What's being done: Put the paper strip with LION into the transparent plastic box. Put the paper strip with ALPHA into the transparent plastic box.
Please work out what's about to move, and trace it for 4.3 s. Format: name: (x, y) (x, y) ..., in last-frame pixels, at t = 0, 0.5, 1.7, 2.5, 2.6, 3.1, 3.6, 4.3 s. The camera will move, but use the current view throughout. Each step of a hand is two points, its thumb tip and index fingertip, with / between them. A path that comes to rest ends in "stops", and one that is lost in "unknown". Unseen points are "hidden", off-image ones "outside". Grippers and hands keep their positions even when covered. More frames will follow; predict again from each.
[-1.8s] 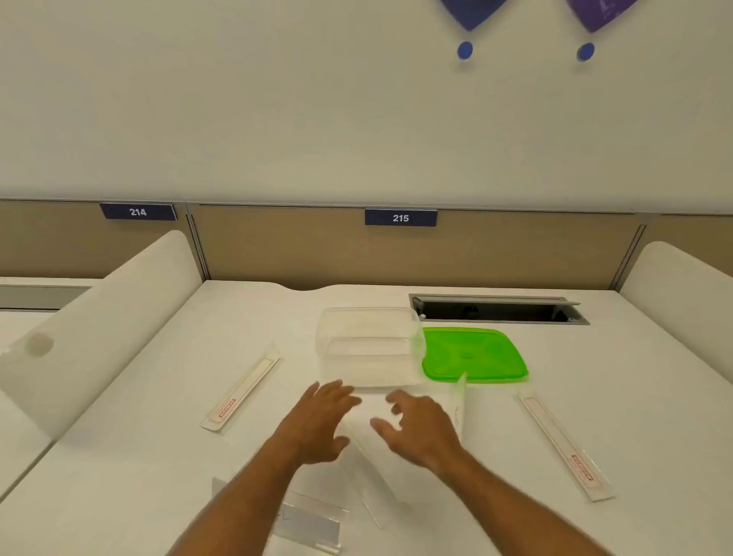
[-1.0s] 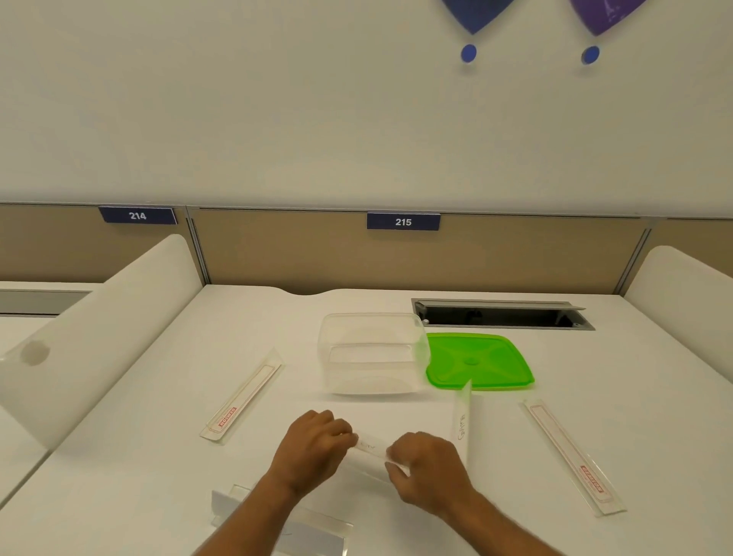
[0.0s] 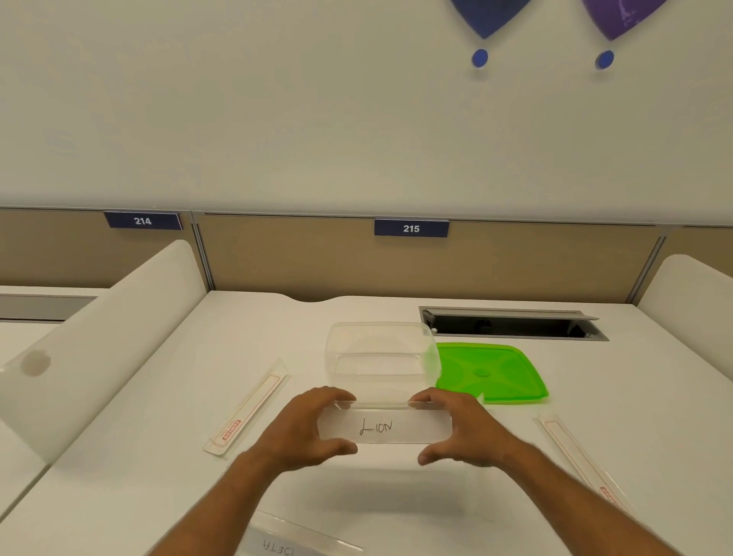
LION paper strip in clear holder: (384, 426) (385, 353) (378, 360) stops
ALPHA paper strip in clear holder: (246, 410) (246, 410) (246, 410) (246, 410) (246, 410) (245, 408) (244, 405) (258, 378)
left hand: (356, 448)/(353, 398) (358, 371)/(361, 336) (348, 360)/(355, 348) (362, 333)/(344, 304) (355, 335)/(333, 305) (281, 355)/(254, 332) (256, 397)/(247, 388) (244, 370)/(250, 365)
right hand: (415, 463)/(410, 405) (412, 367)/(407, 337) (407, 364)/(403, 349) (368, 336)/(381, 305) (362, 339)/(375, 304) (296, 353)/(300, 318) (271, 377)/(256, 368) (270, 363)/(259, 361)

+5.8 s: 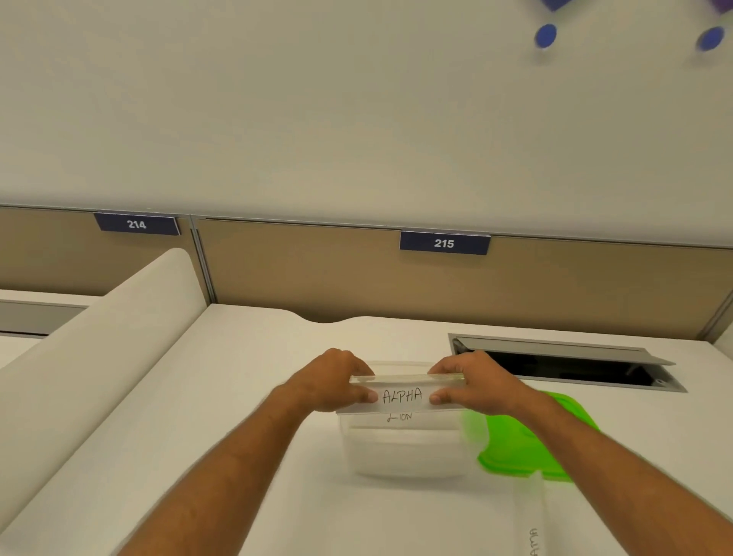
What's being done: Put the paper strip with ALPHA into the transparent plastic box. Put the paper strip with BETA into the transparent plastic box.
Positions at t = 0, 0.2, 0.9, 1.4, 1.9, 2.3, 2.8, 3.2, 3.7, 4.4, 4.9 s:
ALPHA paper strip in clear holder: (403, 395) (410, 408) (406, 440) (403, 453) stops
BETA paper strip in clear holder: hidden hidden hidden hidden hidden outside outside outside outside outside (364, 500)
left hand: (374, 396)/(372, 378) (382, 411)/(378, 386) (376, 443)/(376, 416) (396, 420)/(393, 391) (398, 425)/(369, 361) (380, 466)/(346, 389) (327, 554)/(296, 450) outside outside outside (370, 543)/(305, 509)
right hand: (429, 401)/(430, 378) (434, 412)/(433, 385) (439, 444)/(441, 428) (418, 414)/(424, 393) (408, 411)/(440, 360) (404, 452)/(439, 389) (362, 546)/(399, 456) outside outside outside outside/(400, 516)

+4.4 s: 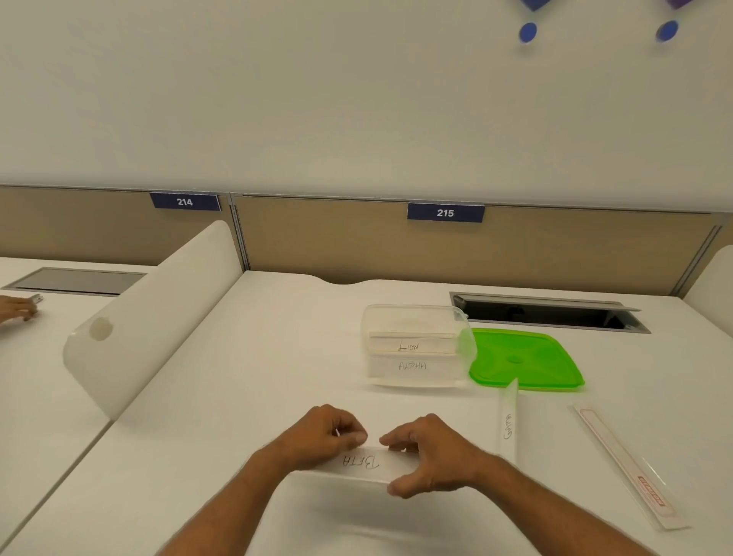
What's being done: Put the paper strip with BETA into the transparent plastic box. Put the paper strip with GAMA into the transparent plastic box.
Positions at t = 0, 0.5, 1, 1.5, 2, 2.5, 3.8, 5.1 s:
BETA paper strip in clear holder: (359, 463) (382, 393) (387, 409) (398, 431) (418, 365) (421, 335) (410, 363) (410, 363)
left hand: (363, 438)/(367, 440) (388, 394)/(341, 388) (388, 422)/(391, 400) (392, 433)/(395, 400) (396, 366)/(397, 339) (403, 332)/(404, 312) (401, 357)/(400, 333) (507, 419)/(471, 374)
right hand: (391, 486)/(383, 436) (388, 429)/(408, 389) (403, 411)/(420, 357) (429, 436)/(416, 385) (441, 373)/(438, 333) (447, 335)/(440, 315) (433, 345)/(430, 327) (506, 419)/(515, 416)

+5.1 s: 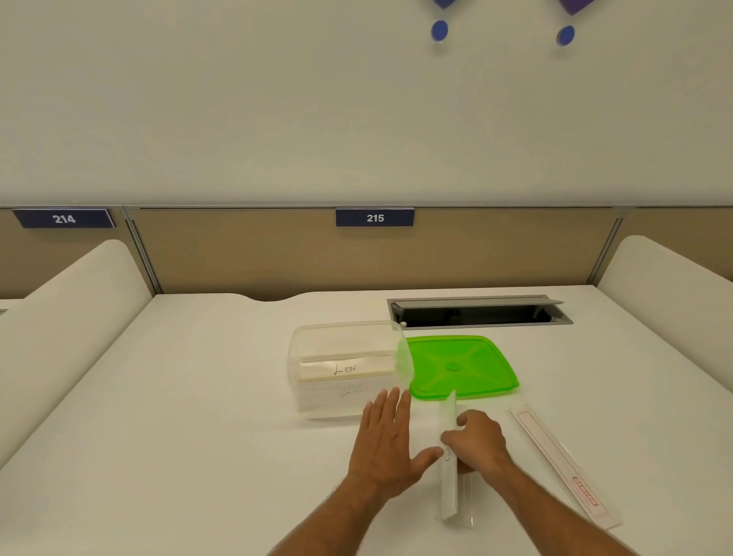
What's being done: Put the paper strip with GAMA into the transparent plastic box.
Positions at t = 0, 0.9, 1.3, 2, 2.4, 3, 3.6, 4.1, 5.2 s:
GAMA paper strip in clear holder: (450, 455) (427, 435) (421, 431) (410, 424) (400, 430) (404, 403) (393, 393) (378, 369) (346, 376)
left hand: (443, 445)/(406, 395) (411, 447)/(414, 459) (402, 439)/(413, 439) (400, 440)/(374, 393) (407, 452)/(373, 415) (401, 441)/(381, 417) (403, 435)/(386, 386) (337, 360)/(344, 342) (314, 375)/(321, 363)
right hand: (445, 439)/(454, 434) (455, 397)/(494, 394) (435, 417)/(427, 410) (409, 453)/(407, 391) (420, 447)/(409, 389) (404, 396)/(402, 398) (405, 418)/(401, 390) (404, 380)/(392, 348) (371, 376)/(357, 360)

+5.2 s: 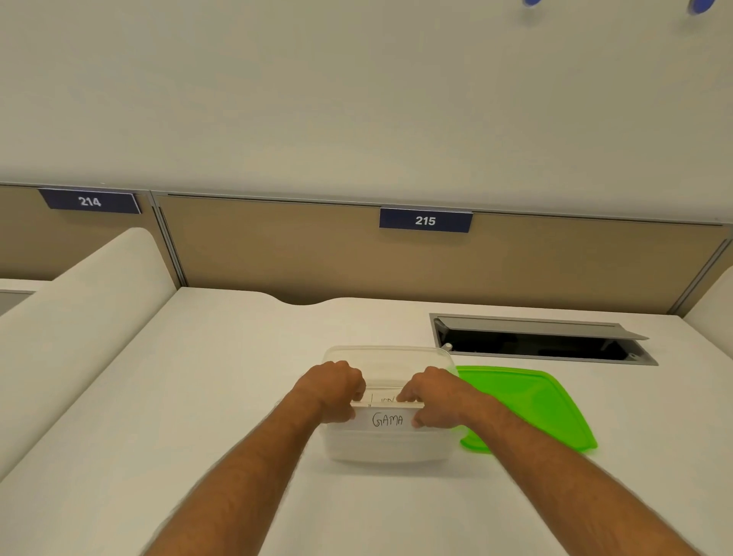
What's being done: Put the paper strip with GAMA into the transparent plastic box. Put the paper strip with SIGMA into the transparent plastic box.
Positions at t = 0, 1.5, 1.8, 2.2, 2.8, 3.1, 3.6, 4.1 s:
left hand: (348, 410)/(355, 395) (430, 426)/(396, 360) (470, 447)/(442, 374) (542, 498)/(532, 420) (578, 544)/(563, 474) (540, 535)/(572, 470) (517, 553)/(540, 478) (501, 541)/(500, 482)
right hand: (416, 420)/(398, 394) (439, 420)/(470, 365) (483, 435)/(515, 385) (563, 483)/(614, 436) (612, 524)/(606, 499) (587, 516)/(564, 491) (560, 502)/(537, 493) (528, 510)/(513, 486)

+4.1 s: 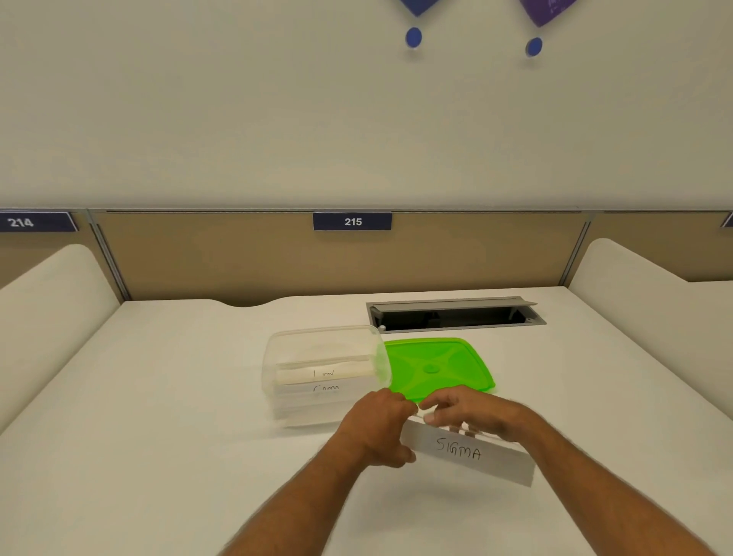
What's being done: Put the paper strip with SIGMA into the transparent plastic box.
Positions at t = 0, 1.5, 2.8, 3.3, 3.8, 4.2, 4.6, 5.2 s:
GAMA paper strip in clear holder: (326, 390) (326, 390) (326, 390) (326, 390) (326, 390) (326, 390) (326, 396) (322, 441)
SIGMA paper strip in clear holder: (464, 451) (326, 342) (327, 369) (326, 369) (326, 369) (326, 369) (326, 373) (324, 410)
transparent plastic box: (326, 375) (326, 375) (326, 375) (326, 375) (326, 375) (328, 372) (328, 378) (326, 416)
left hand: (411, 452)/(411, 412) (297, 354)/(300, 327) (295, 378)/(293, 354) (301, 363)/(302, 341) (268, 340)/(268, 337) (258, 344)/(271, 343) (259, 348)/(273, 344) (249, 389)/(268, 375)
right hand: (424, 420)/(419, 411) (355, 350)/(349, 322) (355, 361)/(352, 355) (347, 348)/(341, 332) (382, 326)/(364, 336) (392, 332)/(364, 334) (396, 334)/(366, 335) (405, 363)/(369, 360)

